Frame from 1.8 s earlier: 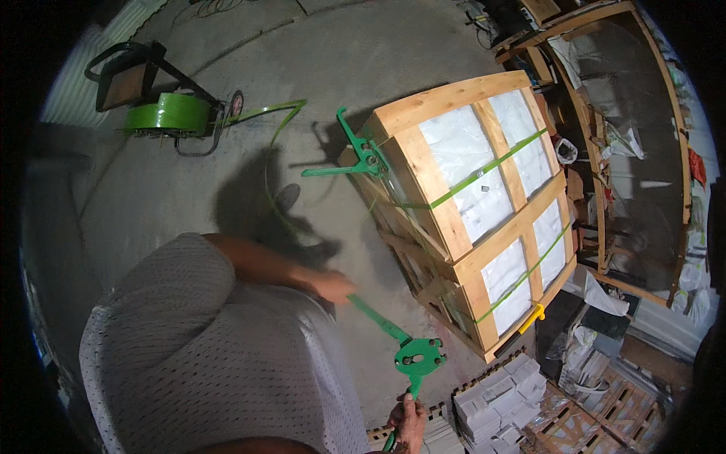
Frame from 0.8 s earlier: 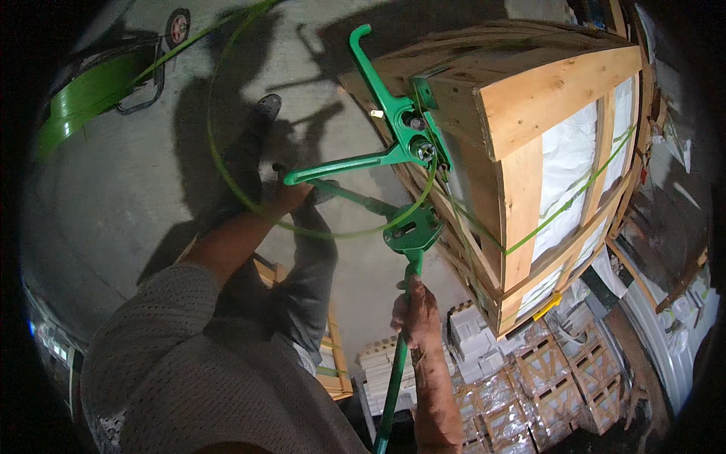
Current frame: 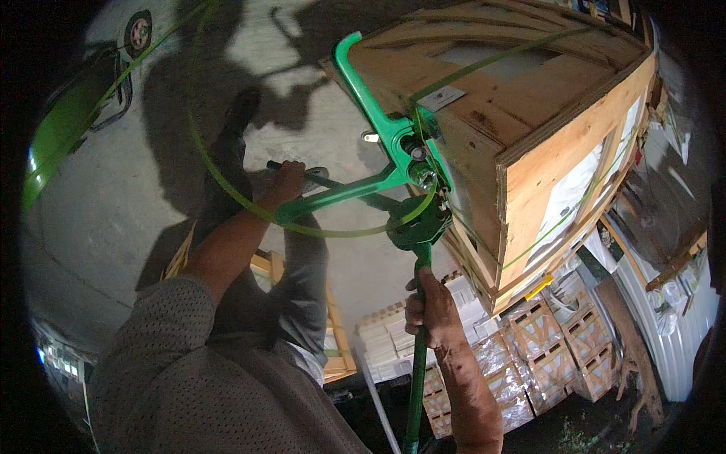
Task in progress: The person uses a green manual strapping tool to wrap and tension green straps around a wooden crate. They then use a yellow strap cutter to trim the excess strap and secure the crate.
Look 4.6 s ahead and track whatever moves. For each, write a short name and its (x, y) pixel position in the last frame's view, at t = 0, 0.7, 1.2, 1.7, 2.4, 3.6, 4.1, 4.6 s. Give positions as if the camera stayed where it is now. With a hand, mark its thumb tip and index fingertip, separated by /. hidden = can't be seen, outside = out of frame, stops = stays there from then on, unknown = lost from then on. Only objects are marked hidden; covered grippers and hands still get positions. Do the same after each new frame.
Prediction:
green long-handled strap crimper: (416, 227) (420, 222) (425, 218) (427, 220) (431, 228) (411, 258) (442, 274) (438, 256)
left hand: (301, 183)/(299, 177) (305, 183)/(305, 176) (313, 185)/(311, 178) (327, 191)/(319, 184) (309, 201)/(304, 191) (292, 262)/(282, 269) (287, 234)/(285, 231) (274, 199)/(271, 197)
right hand: (427, 269)/(412, 288) (429, 265)/(416, 290) (437, 263)/(425, 287) (427, 371)/(422, 371) (336, 435)/(335, 437) (264, 332)/(268, 326) (453, 416)/(454, 404) (528, 373)/(533, 368)

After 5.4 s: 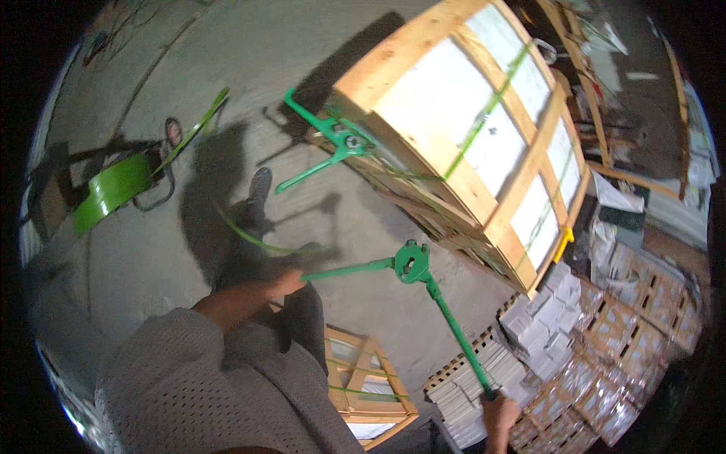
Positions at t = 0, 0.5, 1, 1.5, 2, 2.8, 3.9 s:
green long-handled strap crimper: (411, 266) (484, 292) (546, 193) (537, 171) (537, 180) stops
left hand: (307, 284)/(299, 282) (394, 348)/(382, 335) (408, 74)/(399, 46) (406, 73)/(396, 47) (409, 77)/(400, 51) (403, 92)/(410, 80) (415, 77)/(420, 74)
right hand: (481, 398)/(491, 399) (385, 359)/(383, 368) (488, 277)/(487, 288) (516, 261)/(515, 266) (374, 259)/(370, 258) (289, 231)/(285, 229) (306, 124)/(311, 106)

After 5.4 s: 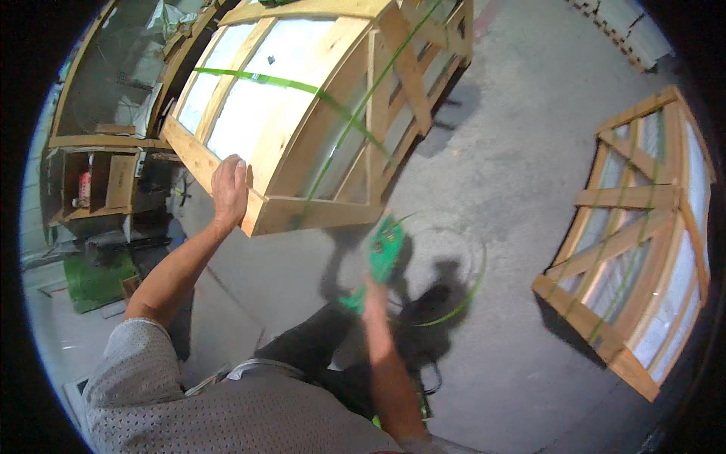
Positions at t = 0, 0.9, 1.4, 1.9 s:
green manual strap tensioner: (382, 257) (372, 323) (357, 260) (345, 296)
left hand: (241, 166)/(239, 160) (371, 362)/(370, 362) (338, 315)/(334, 308) (303, 325)/(303, 314)
right hand: (365, 273)/(365, 277) (377, 384)/(374, 374) (397, 332)/(408, 327) (402, 305)/(432, 293)

